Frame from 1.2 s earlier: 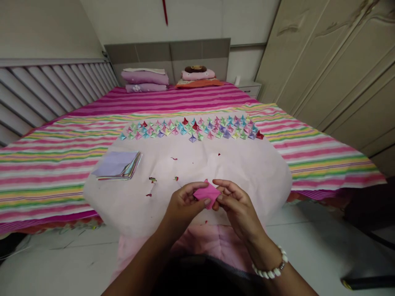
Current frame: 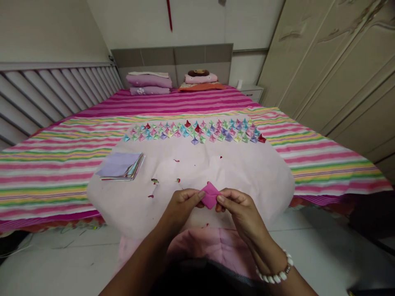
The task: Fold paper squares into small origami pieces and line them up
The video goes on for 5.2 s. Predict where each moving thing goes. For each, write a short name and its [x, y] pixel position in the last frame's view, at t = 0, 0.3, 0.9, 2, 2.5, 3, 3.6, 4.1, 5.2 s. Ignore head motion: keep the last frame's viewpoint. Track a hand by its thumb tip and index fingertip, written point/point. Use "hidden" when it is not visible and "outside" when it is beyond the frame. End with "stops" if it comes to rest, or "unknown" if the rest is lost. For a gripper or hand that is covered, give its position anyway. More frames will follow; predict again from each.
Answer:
magenta origami paper piece: [210, 195] [209, 189] [210, 200] [210, 207] [211, 205] [208, 200] [207, 197] [203, 183] [185, 137]
left hand: [206, 191]/[210, 201] [211, 192]/[211, 198] [214, 207]/[215, 215] [208, 204]/[215, 198] [212, 204]/[212, 207] [212, 203]/[208, 192] [209, 191]/[211, 197] [198, 175]/[200, 189] [184, 137]/[184, 138]
right hand: [218, 196]/[216, 199] [217, 194]/[216, 192] [214, 199]/[215, 203] [214, 201]/[214, 199] [215, 202]/[212, 196] [212, 201]/[213, 198] [214, 193]/[216, 195] [209, 176]/[210, 182] [187, 136]/[188, 139]

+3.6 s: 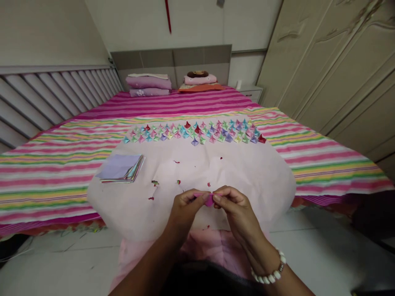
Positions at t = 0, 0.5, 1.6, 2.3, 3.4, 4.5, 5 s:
magenta origami paper piece: [207, 199] [204, 185] [185, 139] [184, 147] [188, 145] [191, 148] [192, 146]
left hand: [209, 193]/[212, 198] [199, 176]/[200, 190] [184, 138]/[184, 139] [184, 141]/[186, 146] [187, 144]/[187, 144] [186, 150]/[193, 146] [193, 152]/[193, 145]
right hand: [214, 195]/[217, 196] [209, 177]/[210, 183] [187, 137]/[188, 140] [184, 145]/[187, 150] [188, 143]/[187, 144] [191, 147]/[190, 146] [192, 143]/[192, 143]

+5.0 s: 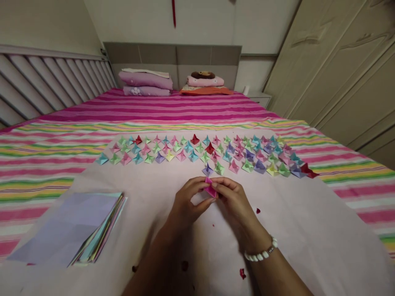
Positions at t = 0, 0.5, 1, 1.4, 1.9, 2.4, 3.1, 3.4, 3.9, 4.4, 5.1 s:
magenta origami paper piece: [210, 187] [205, 182] [205, 187] [203, 190] [201, 190] [199, 192] [198, 197] [202, 189] [205, 187] [205, 189] [206, 192]
left hand: [212, 197]/[213, 185] [204, 188]/[206, 187] [204, 187]/[198, 175] [202, 186]/[196, 177] [198, 184]/[192, 178] [201, 182]/[197, 194] [201, 182]/[198, 199] [206, 186]/[201, 176] [206, 189]/[199, 185] [208, 190]/[203, 187] [208, 191]/[206, 189]
right hand: [212, 183]/[210, 181] [207, 187]/[204, 180] [204, 189]/[204, 189] [198, 197]/[201, 194] [197, 195]/[198, 204] [197, 198]/[199, 208] [198, 193]/[202, 206] [203, 189]/[207, 185] [207, 188]/[209, 182] [206, 190]/[210, 186] [206, 191]/[209, 189]

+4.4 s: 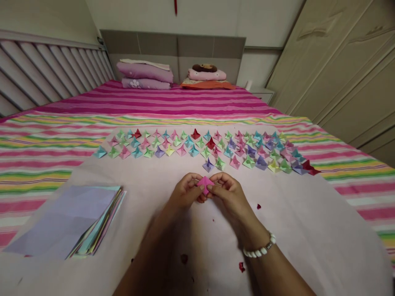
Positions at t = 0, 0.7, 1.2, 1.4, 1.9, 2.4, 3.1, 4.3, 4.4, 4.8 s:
left hand: [208, 185]/[203, 182] [208, 186]/[206, 184] [205, 187]/[206, 185] [202, 180]/[206, 185] [209, 188]/[203, 173] [208, 185]/[206, 187] [203, 180]/[206, 187] [210, 186]/[215, 197] [206, 180]/[210, 189] [207, 185]/[208, 185]

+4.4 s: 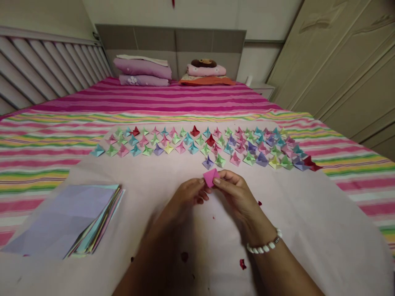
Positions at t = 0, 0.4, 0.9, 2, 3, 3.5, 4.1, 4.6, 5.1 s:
magenta origami paper piece: [211, 178] [207, 182] [207, 184] [207, 182] [207, 182] [207, 182] [207, 182] [207, 185] [210, 181]
left hand: [206, 177]/[210, 187] [207, 182]/[207, 183] [206, 184]/[206, 184] [210, 184]/[204, 176] [207, 181]/[206, 181] [211, 185]/[209, 184] [205, 178]/[206, 185] [204, 179]/[200, 190] [208, 185]/[205, 181]

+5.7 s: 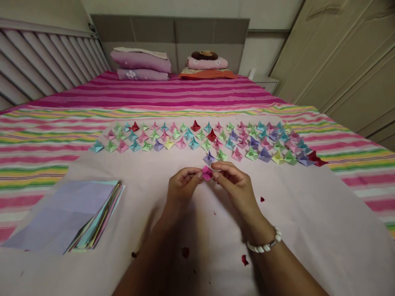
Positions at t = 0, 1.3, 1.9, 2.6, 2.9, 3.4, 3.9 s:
magenta origami paper piece: [207, 173] [206, 179] [204, 177] [201, 178] stops
left hand: [204, 173]/[202, 172] [203, 173]/[203, 173] [198, 174]/[199, 172] [192, 176]/[199, 174] [191, 180]/[199, 174] [191, 181]/[203, 178] [196, 182]/[203, 179]
right hand: [213, 174]/[212, 168] [212, 174]/[211, 175] [211, 173]/[211, 175] [214, 181]/[207, 180] [212, 183]/[206, 180] [211, 186]/[204, 185] [211, 186]/[205, 186]

